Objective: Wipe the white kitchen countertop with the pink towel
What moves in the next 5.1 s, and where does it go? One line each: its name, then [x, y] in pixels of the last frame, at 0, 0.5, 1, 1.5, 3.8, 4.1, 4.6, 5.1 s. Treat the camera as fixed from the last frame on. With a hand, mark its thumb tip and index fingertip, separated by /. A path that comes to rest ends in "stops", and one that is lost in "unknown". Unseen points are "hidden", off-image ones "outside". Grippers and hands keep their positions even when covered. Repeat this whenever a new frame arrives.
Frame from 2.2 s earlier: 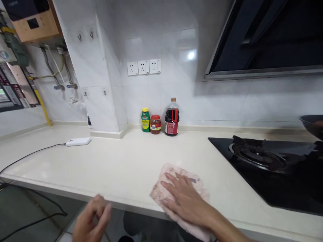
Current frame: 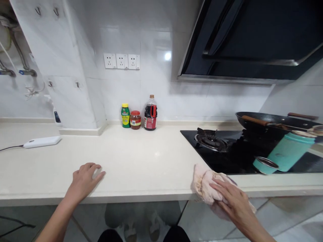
pink towel: [212, 188] [184, 183] [187, 162] [143, 141] [213, 188] [210, 185] [180, 183] [109, 185]
left hand: [101, 172]/[100, 169] [100, 173]/[100, 170] [101, 175]/[101, 171] [102, 175]/[102, 170] [98, 172]/[98, 170] [99, 172]/[98, 170] [100, 173]/[99, 170] [89, 168]/[92, 168]
right hand: [213, 198]/[207, 187] [189, 180]/[182, 172] [185, 154]/[187, 152] [134, 139]/[138, 134] [211, 191]/[206, 184] [210, 206]/[206, 182] [183, 202]/[175, 181] [95, 219]/[92, 188]

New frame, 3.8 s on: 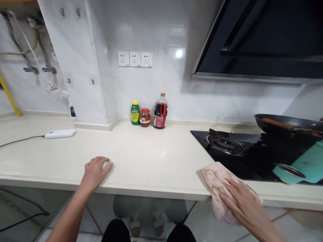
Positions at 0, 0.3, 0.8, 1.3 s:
pink towel: [226, 191] [222, 188] [190, 183] [120, 178]
left hand: [110, 164]/[109, 163] [110, 165]/[110, 162] [112, 165]/[111, 163] [103, 160]/[105, 160]
right hand: [223, 194]/[217, 186] [221, 208]/[218, 184] [192, 201]/[184, 180] [107, 207]/[105, 178]

